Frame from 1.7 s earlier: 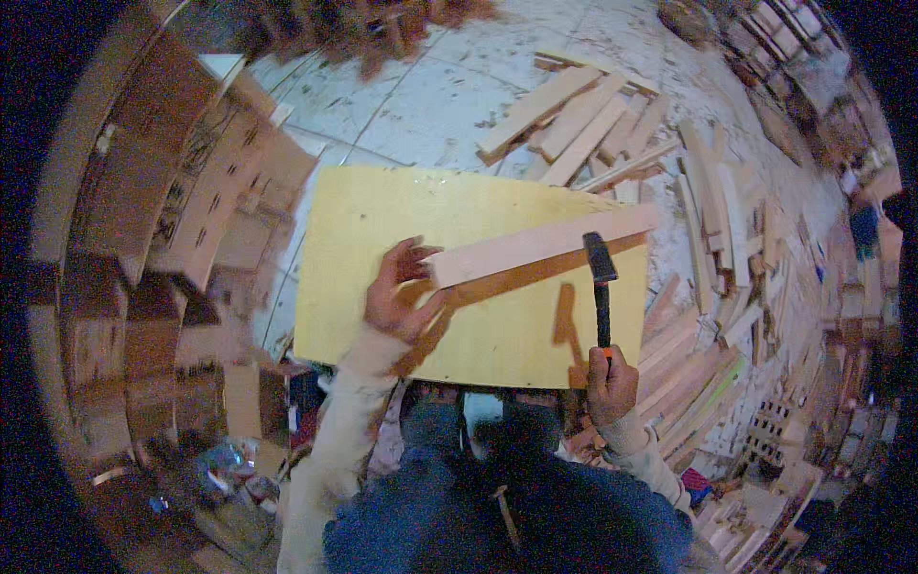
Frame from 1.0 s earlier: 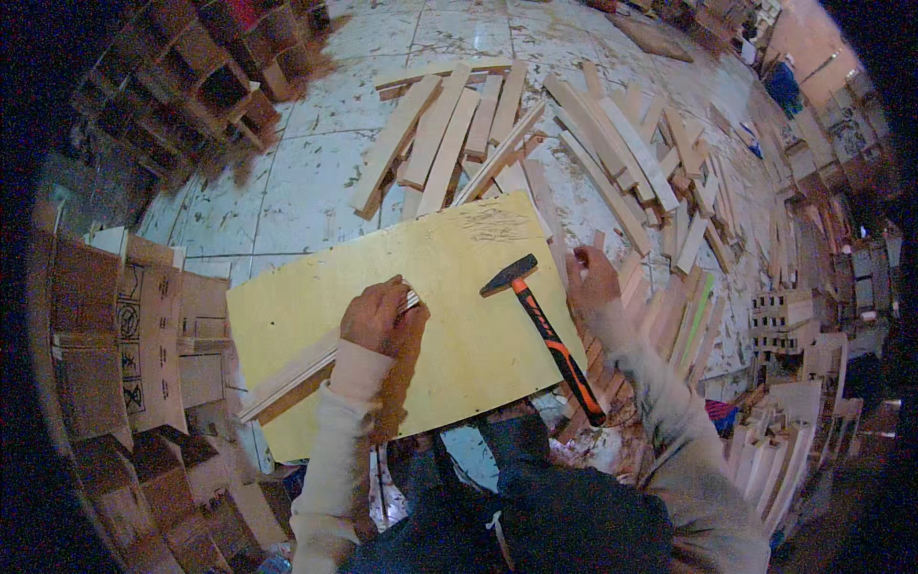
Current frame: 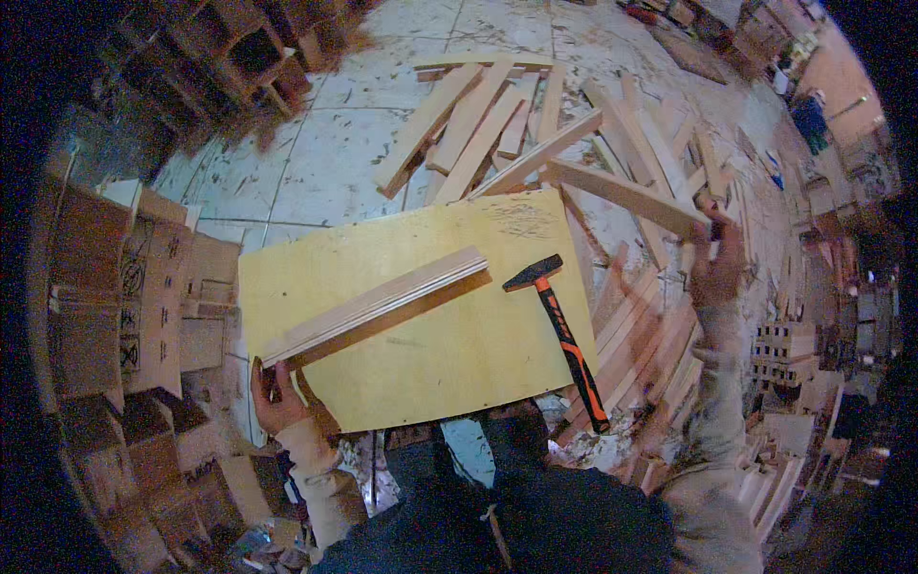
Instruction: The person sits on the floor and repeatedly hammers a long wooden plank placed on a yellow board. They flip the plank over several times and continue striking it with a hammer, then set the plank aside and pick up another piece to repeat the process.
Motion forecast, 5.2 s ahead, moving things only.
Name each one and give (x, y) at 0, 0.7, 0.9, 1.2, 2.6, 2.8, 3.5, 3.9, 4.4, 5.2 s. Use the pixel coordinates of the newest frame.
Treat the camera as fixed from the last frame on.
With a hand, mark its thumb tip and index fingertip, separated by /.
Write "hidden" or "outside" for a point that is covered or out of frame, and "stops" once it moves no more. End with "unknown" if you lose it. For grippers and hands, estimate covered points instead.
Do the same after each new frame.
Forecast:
stack of wooden planks: (376, 304) (346, 333) (371, 320) hidden (368, 310) (369, 315) hidden hidden hidden hidden
light wooden plank: (628, 197) (354, 304) (365, 304) (368, 304) (362, 295) (364, 300) (356, 295) (356, 296) (349, 298) (347, 299)
left hand: (279, 368)/(259, 359) (208, 361)/(220, 344) (262, 365)/(248, 354) (271, 375)/(255, 365) (266, 374)/(254, 363) (271, 376)/(258, 365) (267, 371)/(254, 362) (236, 418)/(222, 409) (280, 477)/(274, 470) (284, 477)/(278, 468)
right hand: (706, 226)/(709, 213) (504, 296)/(494, 281) (496, 293)/(490, 275) (497, 284)/(494, 267) (491, 264)/(486, 233) (492, 271)/(486, 250) (490, 266)/(482, 247) (487, 267)/(478, 250) (472, 272)/(460, 255) (470, 276)/(461, 256)

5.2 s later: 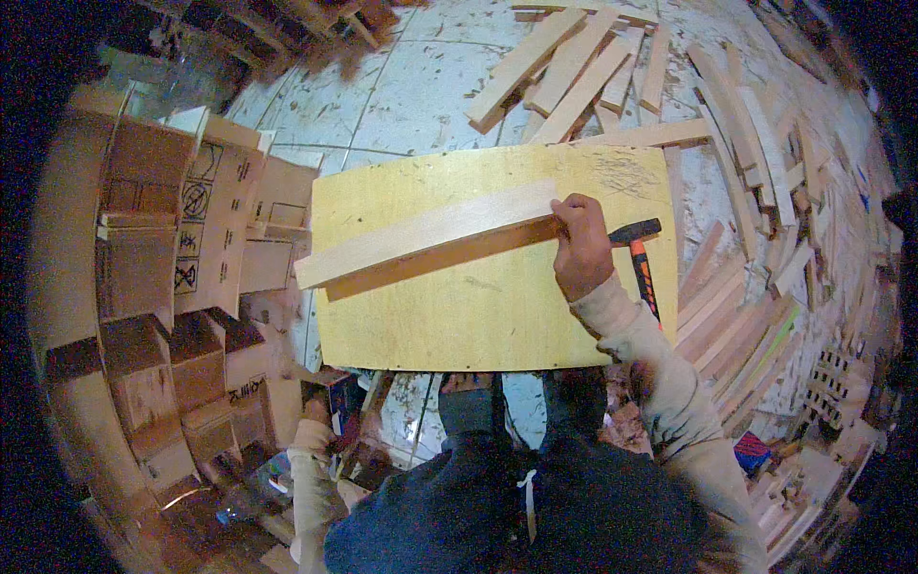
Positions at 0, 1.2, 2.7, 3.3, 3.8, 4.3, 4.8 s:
black and orange hammer: (644, 276) (645, 282) (638, 241) (585, 290) (578, 293) (587, 284) (585, 272)
stack of wooden planks: hidden hidden (414, 251) (518, 201) stops
light wooden plank: (427, 231) (425, 232) (417, 232) (514, 183) stops
left hand: (330, 403)/(326, 394) (538, 215)/(537, 200) (468, 207)/(454, 171) (379, 284)/(351, 268) (323, 405)/(321, 396) (344, 404)/(340, 393) (346, 388)/(347, 373)
right hand: (563, 225)/(556, 203) (643, 330)/(667, 329) (636, 327)/(632, 342) (600, 353)/(604, 352) (596, 357)/(600, 366) (603, 353)/(604, 354) (608, 337)/(614, 357)

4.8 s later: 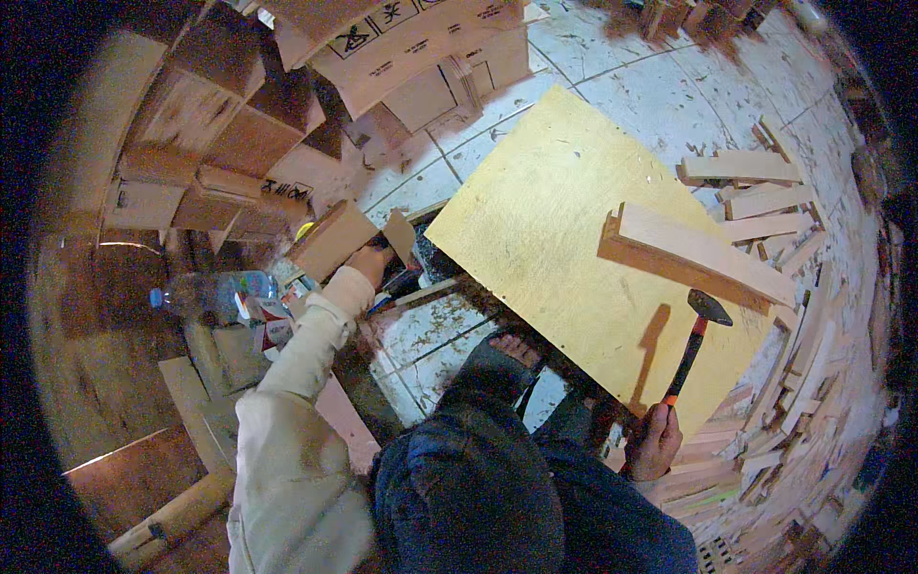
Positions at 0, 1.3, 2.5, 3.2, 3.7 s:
black and orange hammer: (691, 350) (679, 306) (777, 515) (754, 506) (672, 383)
left hand: (382, 265)/(394, 253) (629, 242)/(642, 228) (611, 245)/(615, 194) (608, 246)/(612, 196) (605, 257)/(615, 213)
right hand: (659, 405)/(648, 422) (657, 380)/(645, 392) (681, 417)/(675, 426) (663, 403)/(658, 395) (650, 429)/(652, 435)

